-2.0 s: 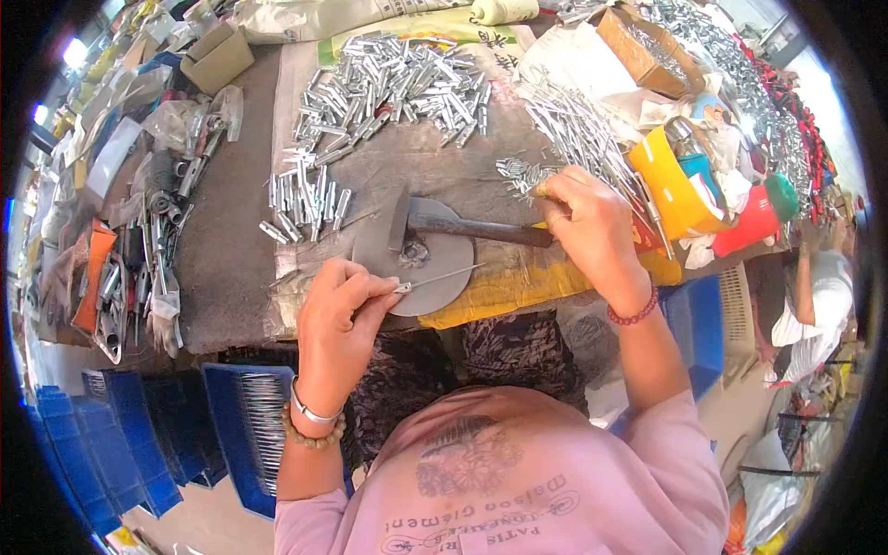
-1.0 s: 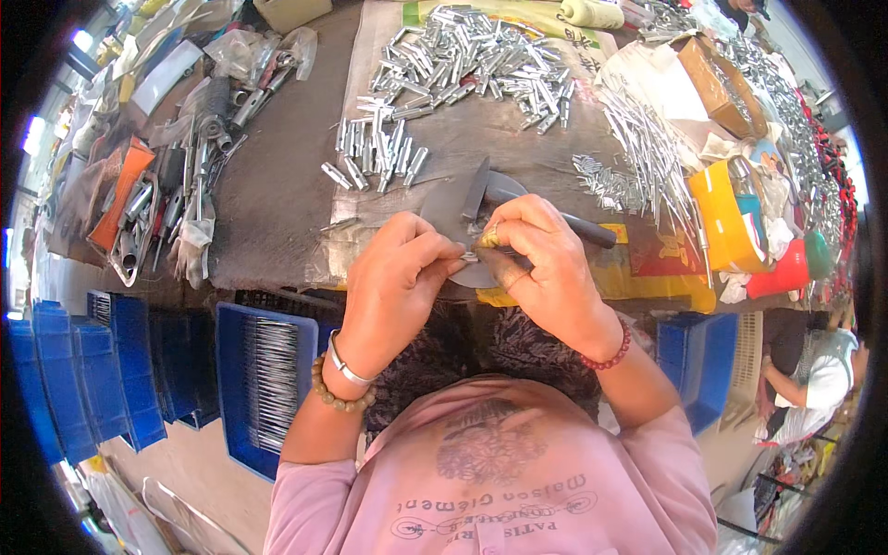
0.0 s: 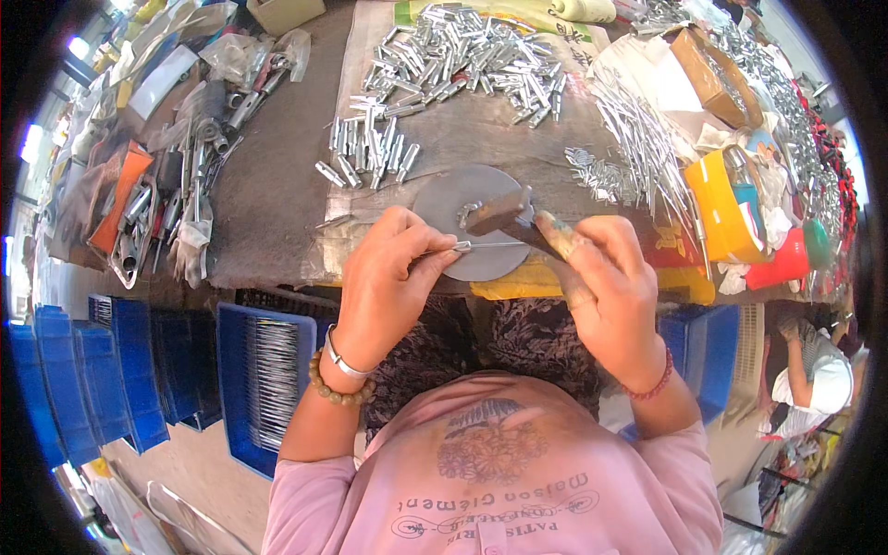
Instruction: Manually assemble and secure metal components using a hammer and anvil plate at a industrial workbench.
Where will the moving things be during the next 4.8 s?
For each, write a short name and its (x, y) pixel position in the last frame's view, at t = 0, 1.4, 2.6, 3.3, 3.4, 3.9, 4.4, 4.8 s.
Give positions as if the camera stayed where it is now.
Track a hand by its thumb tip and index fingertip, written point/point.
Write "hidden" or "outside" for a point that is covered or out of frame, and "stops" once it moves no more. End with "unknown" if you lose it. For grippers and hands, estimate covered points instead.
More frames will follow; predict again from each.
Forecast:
hammer with dark handle: (533, 233) (547, 232) (515, 250) (531, 196) (529, 195) (546, 199) stops
left hand: (446, 257)/(442, 245) (445, 258)/(444, 243) (448, 258)/(441, 244) (443, 256)/(448, 236) (441, 257)/(457, 235) stops
right hand: (567, 268)/(544, 227) (571, 262)/(558, 222) (557, 281)/(535, 244) (568, 233)/(545, 194) (558, 229)/(537, 193) (544, 264)/(538, 249) (542, 251)/(530, 243) (543, 262)/(536, 256)

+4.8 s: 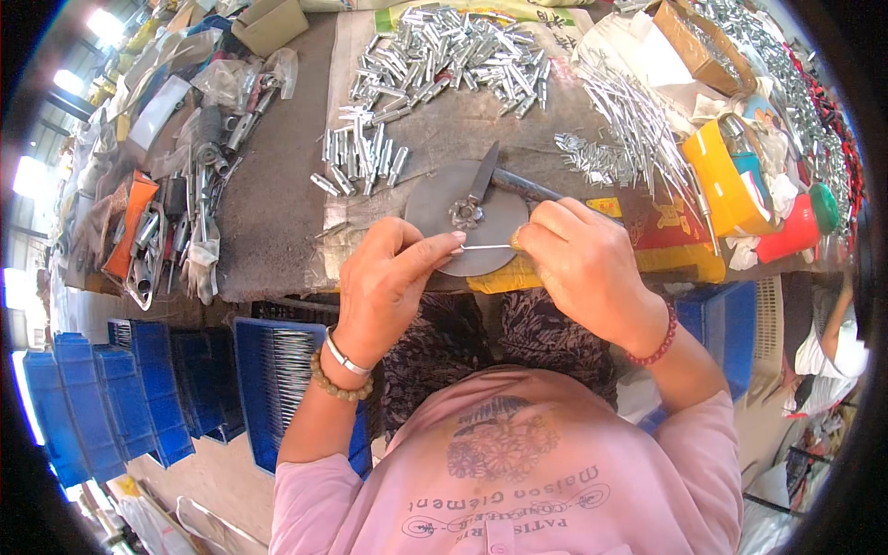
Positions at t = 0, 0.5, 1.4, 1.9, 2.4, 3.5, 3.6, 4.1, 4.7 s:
hammer with dark handle: (524, 187) (524, 187) (524, 187) (517, 185) (488, 249) (500, 202) (518, 208) stops
metal socket with rod attached: (472, 248) (468, 249) (470, 247) (466, 244) (454, 245) (464, 251) (463, 256) (456, 275) (327, 325)
left hand: (438, 260)/(455, 237) (435, 259)/(452, 235) (435, 260)/(450, 239) (436, 260)/(435, 241) (439, 260)/(433, 248) (439, 263)/(436, 246) (437, 267)/(438, 247) (435, 285)/(411, 242) (317, 322)/(295, 307)
right hand: (537, 251)/(528, 246) (533, 246)/(522, 239) (522, 249)/(518, 244) (567, 221)/(537, 185) (544, 282)/(500, 249) (543, 243)/(520, 203) (536, 260)/(517, 234) (481, 340)/(481, 323) (529, 251)/(524, 227)

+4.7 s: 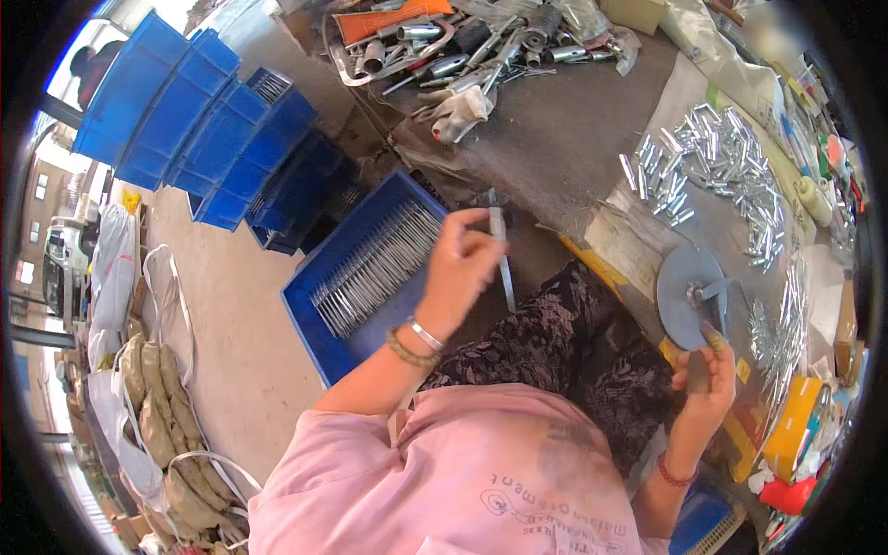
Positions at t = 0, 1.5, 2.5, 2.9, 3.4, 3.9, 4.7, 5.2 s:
thin metal rod: hidden hidden (770, 400) (761, 409) (688, 325) stops
left hand: (500, 246)/(487, 215) (605, 166)/(596, 137) (653, 300)/(684, 296) (646, 288)/(659, 279) (649, 295)/(659, 287) stops
right hand: (694, 352)/(699, 333) (663, 362)/(673, 346) (764, 423)/(770, 411) (752, 431)/(764, 421) (696, 359)/(702, 350) (698, 352)/(700, 348) (755, 339)/(762, 327) (747, 340)/(745, 326)

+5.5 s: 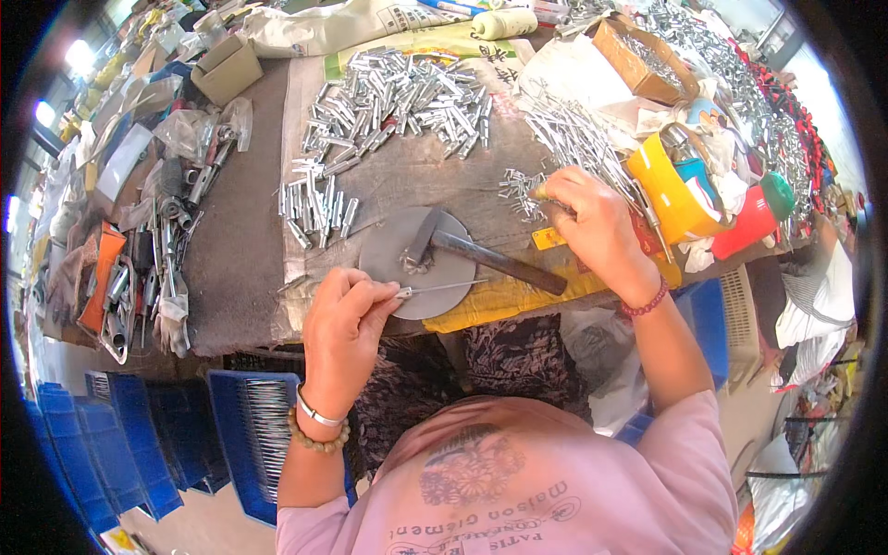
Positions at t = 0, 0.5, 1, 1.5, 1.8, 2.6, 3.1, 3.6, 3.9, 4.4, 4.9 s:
hammer with dark handle: (477, 253) (477, 253) (477, 253) (477, 253) (477, 253) (470, 264) (440, 288) (444, 276) (449, 281) (457, 290) (447, 239)
thin metal rod: (447, 286) (452, 283) hidden hidden hidden hidden (460, 267) (427, 280) (435, 279) (438, 286) (442, 292)
right hand: (553, 205)/(542, 197) (513, 194)/(512, 186) (431, 284)/(424, 274) (427, 290)/(419, 283) (431, 308)/(429, 298) (514, 286)/(481, 258) (487, 315)/(443, 296) (498, 300)/(448, 278) unknown

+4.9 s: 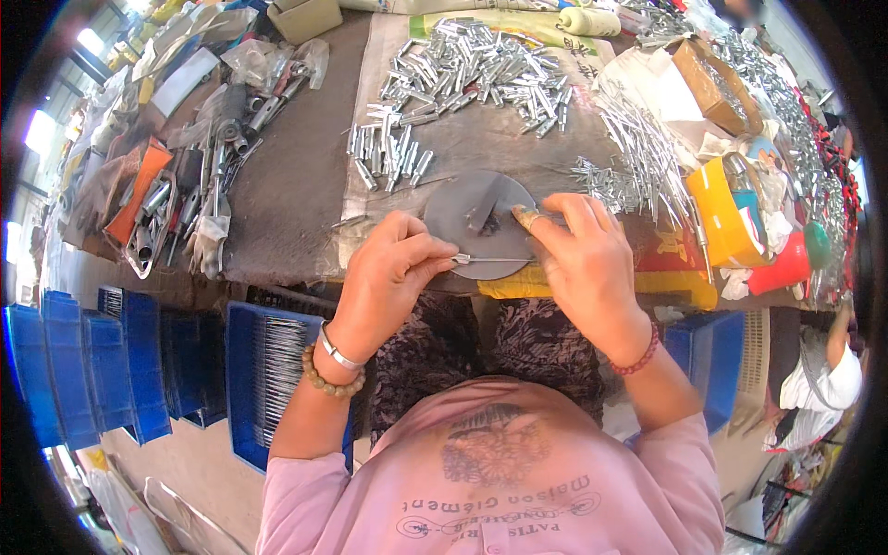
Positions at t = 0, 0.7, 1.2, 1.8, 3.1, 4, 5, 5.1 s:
silver metal socket: (461, 258) (451, 270) (396, 279) (266, 327) (222, 146) stops
thin metal rod: (499, 259) (470, 316) (437, 333) hidden (235, 179) (232, 189) stops
left hand: (442, 267)/(449, 248) (436, 287)/(415, 243) (403, 303)/(374, 260) (274, 326)/(267, 326) (285, 225)/(278, 213) (283, 200)/(272, 179) (386, 155)/(365, 121) (400, 163)/(386, 128)
right hand: (548, 235)/(529, 211) (474, 347)/(475, 332) (483, 342)/(474, 322) (552, 272)/(541, 251) (528, 298)/(521, 283) (512, 299)/(501, 282) (509, 294)/(505, 283) (520, 301)/(516, 293)

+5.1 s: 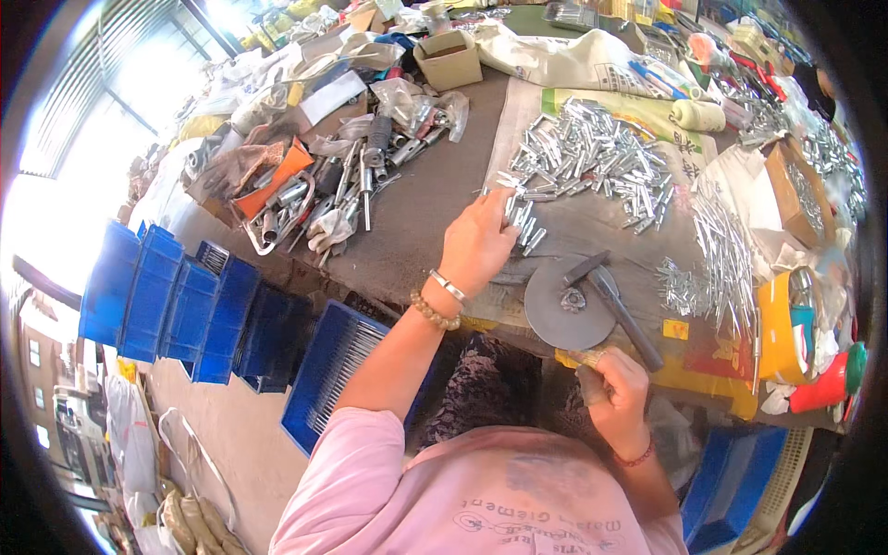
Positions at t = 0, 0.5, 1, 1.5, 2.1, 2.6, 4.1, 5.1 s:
silver metal socket: hidden (531, 302) (550, 313) (552, 313) (545, 315) (547, 317) stops
thin metal rod: hidden hidden hidden (726, 311) (574, 326) (574, 322) hidden (585, 327)
left hand: (514, 230)/(508, 196) (521, 309)/(532, 294) (539, 320)/(547, 307) (542, 317)/(547, 307) (536, 319)/(542, 306) stops
right hand: (582, 371)/(580, 364) (692, 340)/(695, 321) (724, 290)/(728, 267) (741, 321)/(738, 302) (605, 344)/(603, 341) (604, 338)/(603, 336) (574, 319)/(577, 311) (626, 351)/(616, 308)

